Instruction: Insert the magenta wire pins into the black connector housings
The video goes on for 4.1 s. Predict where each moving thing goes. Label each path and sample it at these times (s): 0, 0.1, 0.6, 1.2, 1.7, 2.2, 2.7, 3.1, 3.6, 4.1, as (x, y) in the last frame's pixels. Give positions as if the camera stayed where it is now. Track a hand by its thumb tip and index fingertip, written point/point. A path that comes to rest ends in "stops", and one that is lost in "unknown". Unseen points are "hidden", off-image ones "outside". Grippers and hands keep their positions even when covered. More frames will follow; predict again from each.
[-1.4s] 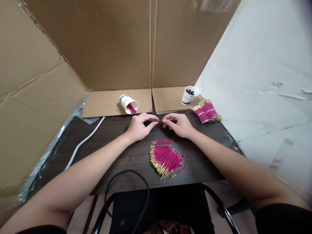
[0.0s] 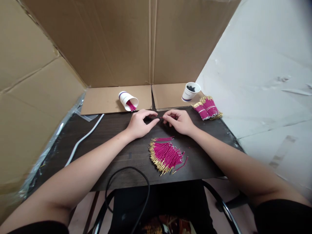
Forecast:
left hand: (158, 120)/(158, 116) (158, 119)/(158, 117) (158, 119)/(158, 119) (158, 120)/(158, 118) (159, 120)/(158, 118) (160, 121)/(159, 120) (158, 120)/(157, 115) (152, 119)/(153, 117) (154, 119)/(154, 119) (152, 120)/(152, 120)
right hand: (162, 116)/(163, 120) (162, 116)/(163, 120) (162, 116)/(163, 120) (163, 116)/(164, 119) (164, 114)/(164, 119) (162, 116)/(164, 121) (164, 116)/(165, 118) (168, 115)/(168, 115) stops

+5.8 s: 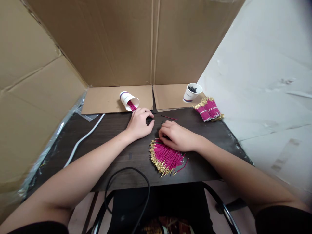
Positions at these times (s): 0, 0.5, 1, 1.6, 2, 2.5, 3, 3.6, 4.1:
magenta wire with gold pin: (163, 139) (166, 134) (167, 120) (167, 119) (165, 119) (165, 118) stops
right hand: (161, 138)/(163, 139) (163, 133)/(164, 136) (164, 121)/(163, 117) (163, 119)/(166, 121) (165, 118)/(164, 119) (165, 118)/(163, 117) (165, 119)/(163, 118) (167, 116)/(165, 116) (167, 116)/(165, 116)

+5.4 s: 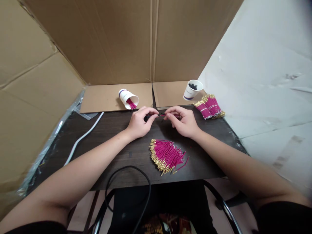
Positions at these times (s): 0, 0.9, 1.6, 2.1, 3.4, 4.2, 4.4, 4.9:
magenta wire with gold pin: (166, 114) (167, 115) (167, 115) (167, 115) (167, 116) (174, 110) (173, 112) (172, 114)
small black connector housing: (159, 114) (161, 114) (162, 114) (161, 115) (162, 115) (166, 111) (165, 111) (164, 112)
right hand: (166, 114)/(165, 114) (165, 114)/(165, 115) (166, 113)/(166, 114) (166, 114)/(165, 114) (166, 114)/(166, 114) (173, 112)/(170, 110) (172, 113)/(169, 111) (173, 114)/(173, 115)

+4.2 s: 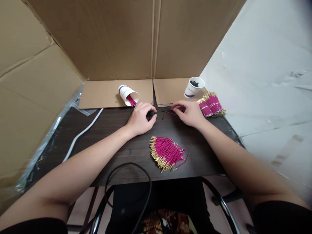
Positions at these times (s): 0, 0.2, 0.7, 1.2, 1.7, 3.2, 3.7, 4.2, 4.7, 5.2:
left hand: (155, 115)/(155, 114) (155, 115)/(154, 115) (154, 114)/(154, 113) (156, 116)/(159, 114) (159, 120)/(163, 119) (153, 110)/(154, 112) (154, 110)/(154, 111) (156, 112)/(156, 113) stops
right hand: (173, 109)/(171, 108) (172, 110)/(170, 108) (174, 111)/(173, 112) (172, 111)/(172, 113) (167, 119)/(168, 119) (164, 118)/(163, 118) (168, 112)/(165, 112) stops

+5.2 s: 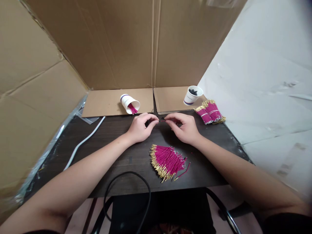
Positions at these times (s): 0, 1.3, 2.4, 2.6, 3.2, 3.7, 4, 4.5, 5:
right hand: (167, 121)/(164, 120) (166, 121)/(164, 120) (167, 121)/(165, 120) (167, 120)/(165, 119) (167, 121)/(166, 120) (168, 123)/(169, 123) (169, 123)/(170, 123) (171, 120)/(171, 118) (161, 145)/(162, 143)

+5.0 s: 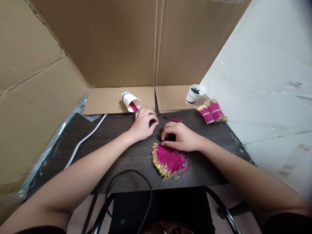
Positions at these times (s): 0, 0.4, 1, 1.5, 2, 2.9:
magenta wire with gold pin: hidden (165, 135) (164, 133) (167, 120) stops
left hand: (157, 123)/(157, 123) (156, 120)/(156, 121) (156, 120)/(159, 117) (156, 118)/(159, 117) (157, 118)/(159, 118) (159, 121)/(162, 121)
right hand: (162, 144)/(163, 142) (164, 138)/(164, 139) (165, 133)/(167, 134) (167, 121)/(166, 121) (168, 121)/(166, 122) (169, 119)/(168, 120)

